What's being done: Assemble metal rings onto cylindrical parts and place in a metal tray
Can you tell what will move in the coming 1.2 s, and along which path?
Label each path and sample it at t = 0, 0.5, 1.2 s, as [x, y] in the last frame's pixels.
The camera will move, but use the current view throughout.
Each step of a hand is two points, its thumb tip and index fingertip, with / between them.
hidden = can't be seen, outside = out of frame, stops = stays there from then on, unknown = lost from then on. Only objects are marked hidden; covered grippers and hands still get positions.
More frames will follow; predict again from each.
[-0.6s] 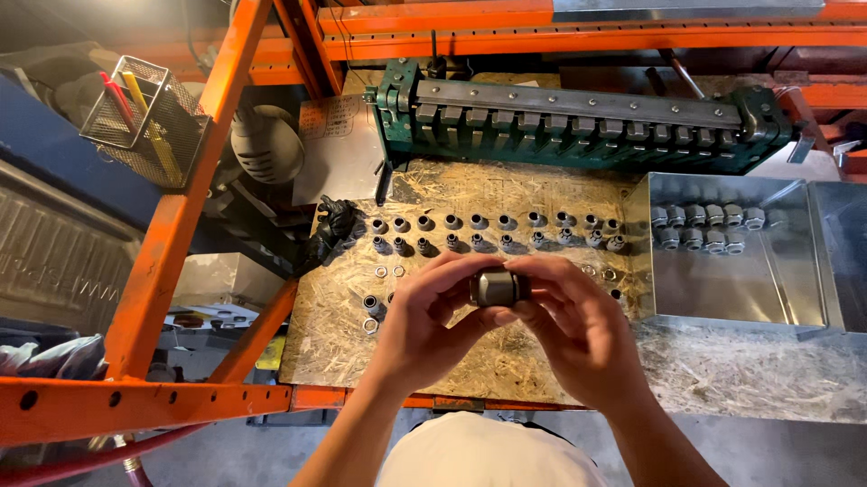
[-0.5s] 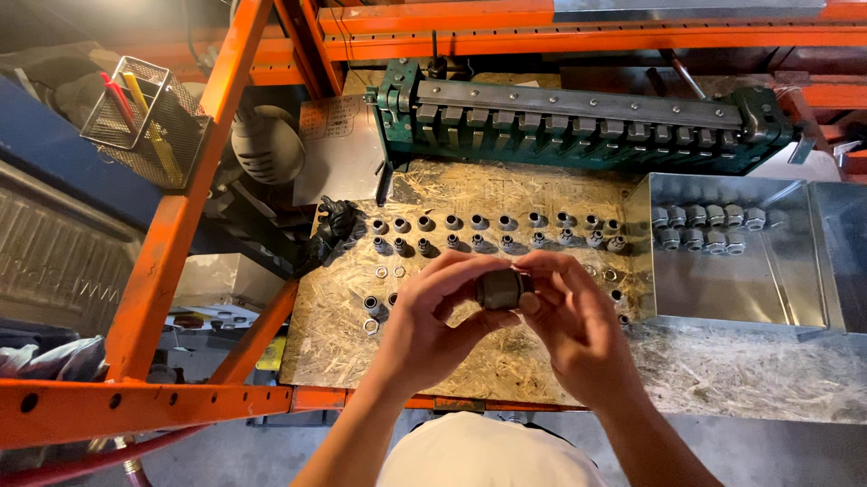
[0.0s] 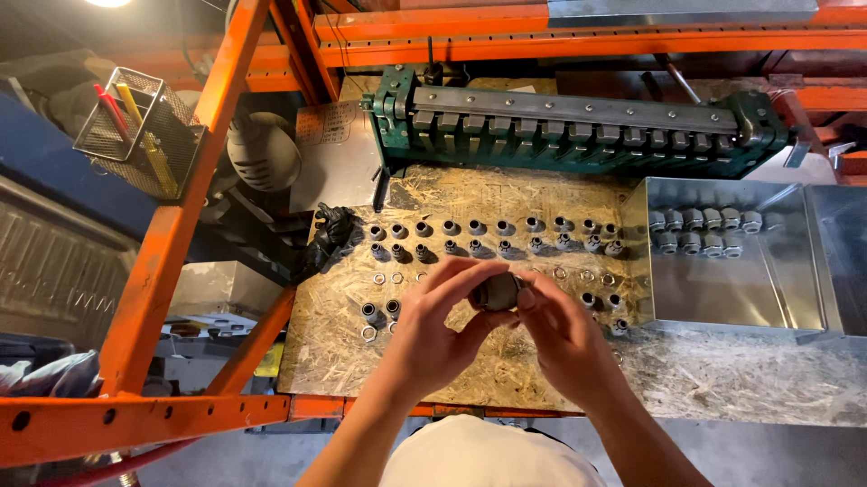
dark metal cylindrical fitting: [497, 292] [516, 304] [641, 335]
left hand: [507, 309]/[505, 265] [505, 308]/[527, 282] [654, 326]/[646, 336]
right hand: [519, 300]/[486, 287] [529, 304]/[509, 293] [630, 355]/[646, 325]

